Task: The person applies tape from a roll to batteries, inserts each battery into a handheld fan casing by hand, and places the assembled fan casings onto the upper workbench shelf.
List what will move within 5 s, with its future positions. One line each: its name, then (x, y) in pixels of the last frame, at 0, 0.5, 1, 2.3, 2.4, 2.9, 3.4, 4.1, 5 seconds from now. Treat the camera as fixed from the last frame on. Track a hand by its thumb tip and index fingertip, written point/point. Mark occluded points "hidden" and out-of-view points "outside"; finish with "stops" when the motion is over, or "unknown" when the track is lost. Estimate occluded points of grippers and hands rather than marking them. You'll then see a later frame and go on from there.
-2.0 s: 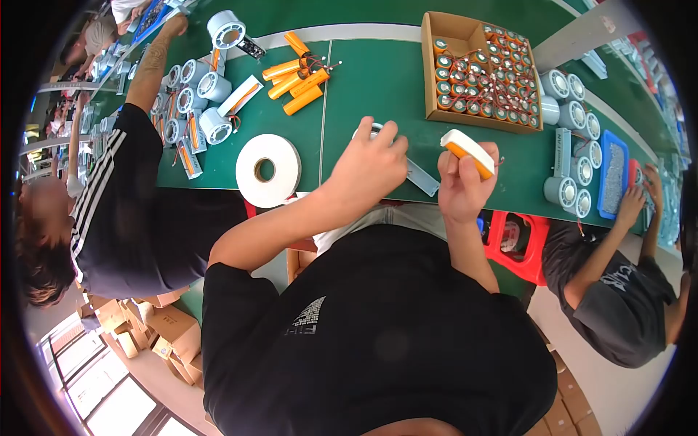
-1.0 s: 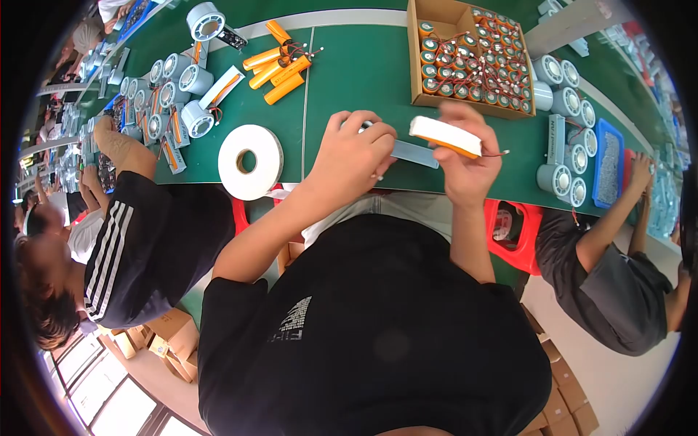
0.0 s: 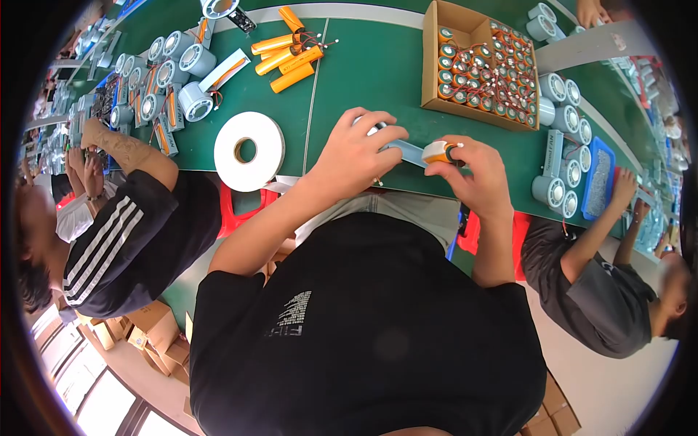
light blue fan casing: (404, 148) (392, 150) (379, 154) (362, 143) (364, 144) (383, 130) (379, 132) (366, 128) (423, 130)
orange battery with wire: (440, 153) (424, 155) (402, 159) hidden hidden (409, 136) (393, 135) hidden (441, 131)
right hand: (430, 167)/(443, 153) (433, 178)/(451, 158) (432, 181)/(454, 165) (409, 156)/(405, 154) (407, 155)/(404, 153) (435, 170)/(440, 164) (441, 173)/(445, 167) (417, 162)/(399, 151) (442, 155)/(431, 147)

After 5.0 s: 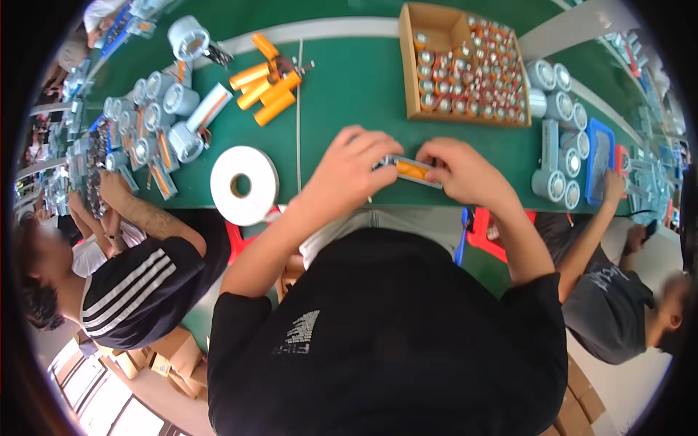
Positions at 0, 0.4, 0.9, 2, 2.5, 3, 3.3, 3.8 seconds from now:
light blue fan casing: (397, 166) (330, 37) (162, 7) (162, 7) (162, 7) (162, 7) (162, 7) hidden
orange battery with wire: (411, 170) (375, 32) outside outside hidden hidden hidden hidden
light blue fan casing: hidden outside outside (375, 159) (371, 132) stops
light blue fan casing: hidden outside outside (372, 20) stops
orange battery with wire: (280, 88) (280, 88) (280, 88) (280, 88) (280, 88) (297, 131) (242, 105) (232, 125)
orange battery with wire: (275, 108) (275, 108) (275, 108) (275, 108) (275, 108) (304, 142) (287, 103) (287, 103)
left hand: (388, 175)/(383, 171) (288, 60)/(286, 49) outside (355, 144)/(383, 130) (245, 137)/(241, 119) (286, 148)/(279, 124) (230, 111)/(246, 95) (230, 122)/(236, 115)
right hand: (433, 167)/(422, 160) (451, 148)/(449, 143) (459, 145)/(456, 140) (456, 151)/(449, 143) (403, 142)/(395, 134) (405, 185)/(398, 179) (400, 198)/(391, 194) (340, 215)/(327, 192)

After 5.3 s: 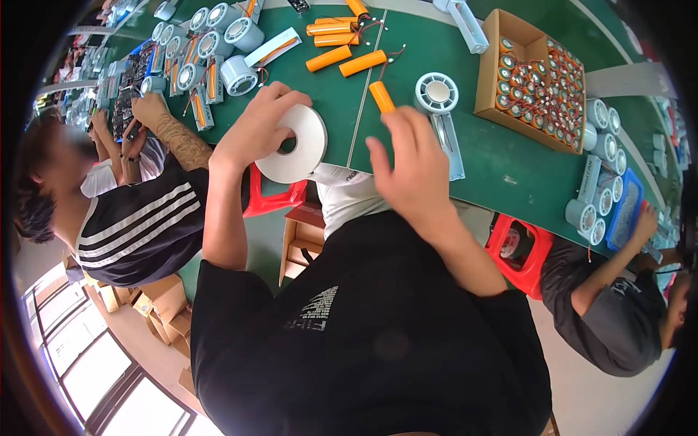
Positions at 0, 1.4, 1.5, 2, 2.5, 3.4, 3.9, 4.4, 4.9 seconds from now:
white foam tape roll: (292, 143) (246, 155) (250, 158) (302, 141) (292, 138) (310, 131) (315, 147) (326, 177) (364, 175)
orange battery with wire: (382, 98) (372, 94) (363, 91) (355, 115) (360, 131) (399, 139) (418, 157) (439, 168) (472, 172)
left hand: (276, 135)/(307, 105) (249, 142)/(282, 99) (262, 149)/(291, 101) (289, 136)/(269, 104) (276, 141)/(250, 108) (298, 137)/(256, 111) (317, 152)/(285, 129) (318, 182)/(282, 167) (345, 183)/(314, 158)
right hand: (374, 139)/(386, 118) (377, 116)/(387, 101) (371, 109)/(382, 95) (360, 132)/(375, 127) (346, 149)/(376, 140) (375, 162)/(398, 146) (398, 174)/(404, 143) (451, 184)/(432, 150) (481, 188)/(454, 157)

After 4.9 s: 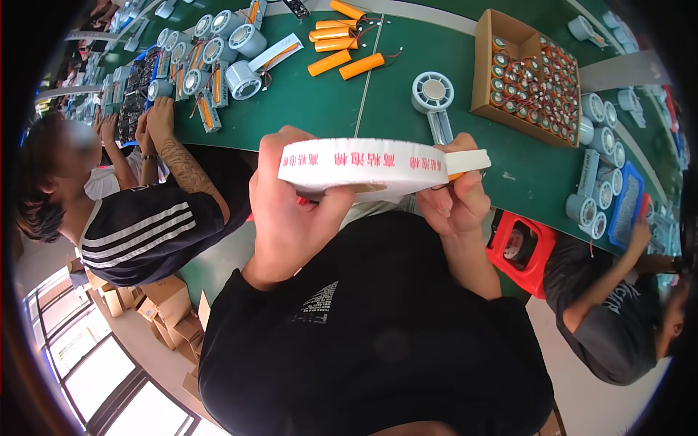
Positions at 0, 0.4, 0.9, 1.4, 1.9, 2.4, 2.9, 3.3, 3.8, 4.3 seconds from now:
white foam tape roll: (363, 168) (375, 185) (320, 136) (340, 117) stops
light blue fan casing: (435, 105) (435, 105) (435, 105) (450, 119) (452, 140) (455, 147) (453, 142) (453, 144) (451, 150) (439, 134)
orange battery with wire: (467, 163) (467, 165) (651, 250) (519, 180) (498, 170) (511, 157) (491, 159) (486, 157) (468, 164) hidden
left hand: (345, 177)/(316, 151) (351, 184)/(330, 157) (306, 139)/(291, 100) (419, 124)/(432, 117) (429, 134)/(432, 131) (429, 131)/(433, 129) (438, 147)/(434, 141) (438, 145)/(434, 141) (440, 146)/(439, 140) (434, 139)/(429, 141)
right hand: (476, 178)/(449, 150) (480, 183)/(456, 154) (647, 266)/(651, 239) (552, 189)/(516, 174) (534, 164)/(504, 156) (540, 153)/(521, 139) (504, 162)/(503, 142) (485, 164)/(509, 146) (465, 172)/(469, 162) (452, 161)/(450, 147)

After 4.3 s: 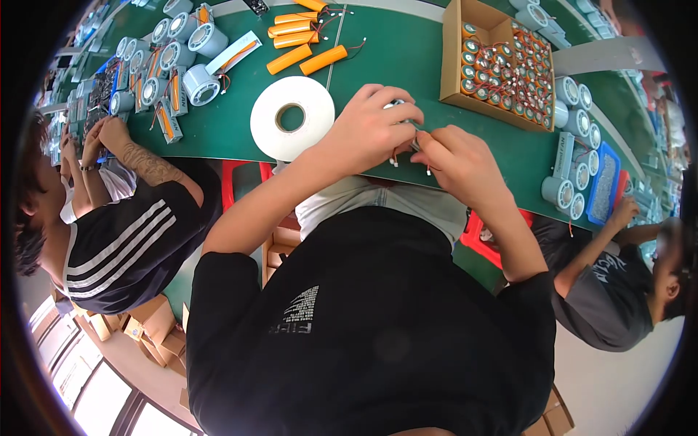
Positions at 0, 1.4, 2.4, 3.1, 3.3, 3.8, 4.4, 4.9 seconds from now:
light blue fan casing: (408, 126) (418, 138) outside outside stops
orange battery with wire: hidden (429, 148) outside outside outside outside hidden hidden
light blue fan casing with battery: hidden hidden outside outside outside (442, 78) outside outside
left hand: (403, 131)/(398, 134) (395, 135)/(388, 139) outside outside outside (380, 75)/(402, 61) outside outside
right hand: (423, 154)/(421, 140) (447, 154)/(434, 139) (463, 136)/(459, 130) stops

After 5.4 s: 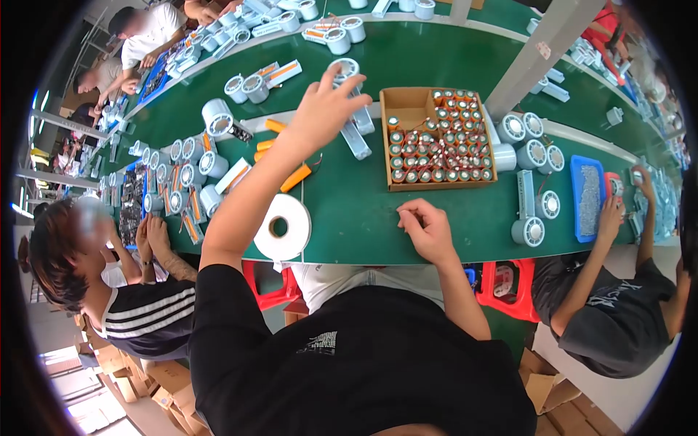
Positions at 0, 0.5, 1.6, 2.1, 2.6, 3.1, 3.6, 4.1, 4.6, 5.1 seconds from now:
white foam tape roll: (281, 227) (281, 227) (285, 232) (290, 243) (252, 235) (320, 248) (334, 250) (345, 251) (320, 238) (338, 274)
orange battery with wire: (296, 178) (296, 178) (355, 267) (329, 287) (376, 281) (454, 229) (401, 241) (421, 242) (402, 231) (447, 215)
light blue fan casing: (352, 137) (352, 231) (356, 201) stops
light blue fan casing: (351, 87) (354, 128) stops
left hand: (332, 107)/(367, 92) (341, 201)/(363, 186) (282, 219)/(295, 207) (279, 240)/(282, 211) (259, 230)/(265, 213) (306, 245)/(289, 214) (318, 253)/(315, 219) (330, 254)/(322, 221) (305, 243)/(278, 220) (317, 280)/(312, 249)
right hand: (405, 216)/(401, 214) (406, 222)/(403, 214) (336, 289)/(329, 281) (313, 302)/(312, 296) (354, 296)/(349, 286) (420, 235)/(443, 223) (363, 267)/(385, 231) (378, 254)/(393, 231) (373, 245)/(378, 233) (461, 221)/(443, 218)

